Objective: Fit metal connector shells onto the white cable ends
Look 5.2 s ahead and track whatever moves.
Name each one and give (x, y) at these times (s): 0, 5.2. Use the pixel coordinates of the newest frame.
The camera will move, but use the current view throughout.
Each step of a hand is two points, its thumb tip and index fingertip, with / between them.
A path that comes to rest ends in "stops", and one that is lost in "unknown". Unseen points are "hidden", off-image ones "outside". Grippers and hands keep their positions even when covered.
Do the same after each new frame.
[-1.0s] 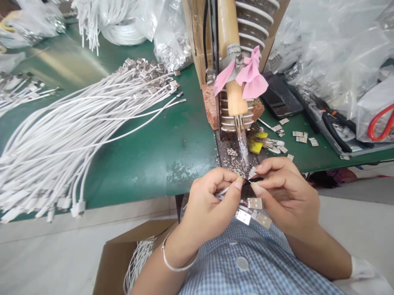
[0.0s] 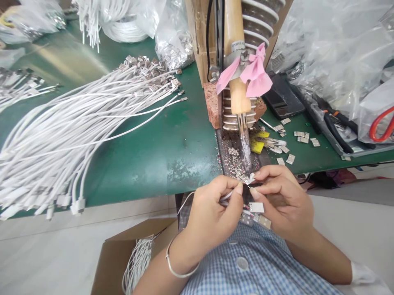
right hand: (255, 192)/(254, 196) (175, 271)/(187, 263)

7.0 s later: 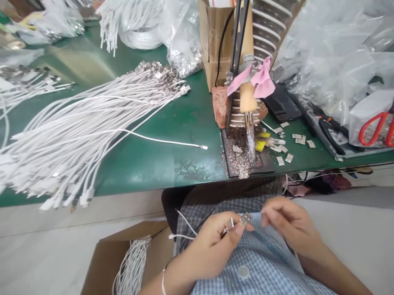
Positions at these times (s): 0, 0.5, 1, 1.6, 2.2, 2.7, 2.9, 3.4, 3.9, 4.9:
pair of white cables with metal plugs: (224, 229) (231, 226) (231, 226) (230, 230) (238, 235) (238, 229) (238, 227) (239, 224) (235, 210) (235, 184)
left hand: (245, 225)/(249, 239) (247, 224)/(244, 232) (247, 223)/(243, 230) (248, 227)/(243, 235) (241, 241)/(245, 240) (246, 233)/(245, 238) (244, 232)/(245, 238) (244, 227)/(246, 234) (240, 210)/(241, 218) (244, 181)/(245, 186)
right hand: (260, 215)/(257, 223) (260, 215)/(255, 218) (262, 218)/(256, 220) (260, 221)/(256, 225) (254, 243)/(248, 229) (268, 224)/(264, 226) (263, 219)/(260, 220) (263, 213)/(260, 220) (280, 196)/(272, 201) (265, 183)/(265, 185)

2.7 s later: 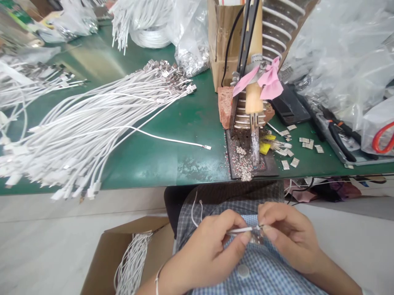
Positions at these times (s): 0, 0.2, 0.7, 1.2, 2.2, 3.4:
pair of white cables with metal plugs: (238, 231) (238, 230) (239, 226) (236, 212) (237, 186) (237, 187)
left hand: (246, 236)/(244, 241) (244, 234)/(245, 241) (244, 229)/(246, 237) (241, 212)/(241, 220) (247, 183)/(247, 188) (247, 183)/(247, 190)
right hand: (269, 229)/(265, 231) (264, 223)/(261, 224) (264, 217)/(261, 224) (284, 201)/(274, 206) (268, 186)/(268, 189) (265, 182)/(267, 185)

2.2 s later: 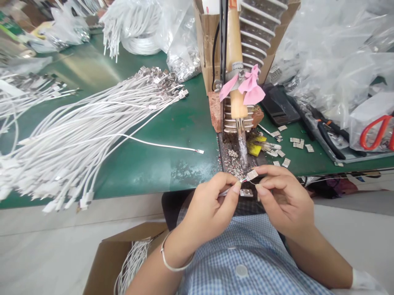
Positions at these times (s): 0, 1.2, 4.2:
pair of white cables with metal plugs: (229, 190) (228, 191) outside
left hand: (238, 188)/(238, 192) (238, 188)/(239, 194) outside
right hand: (260, 189)/(259, 192) (257, 185)/(257, 188) (225, 223)/(230, 222)

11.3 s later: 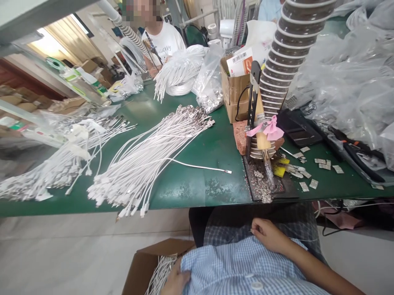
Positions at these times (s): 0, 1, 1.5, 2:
single white cable with metal plug: (179, 162) (168, 180) (189, 201) (188, 200)
right hand: (252, 229)/(254, 234) (281, 241)/(286, 249) (289, 239)/(290, 242) (285, 227)/(283, 226)

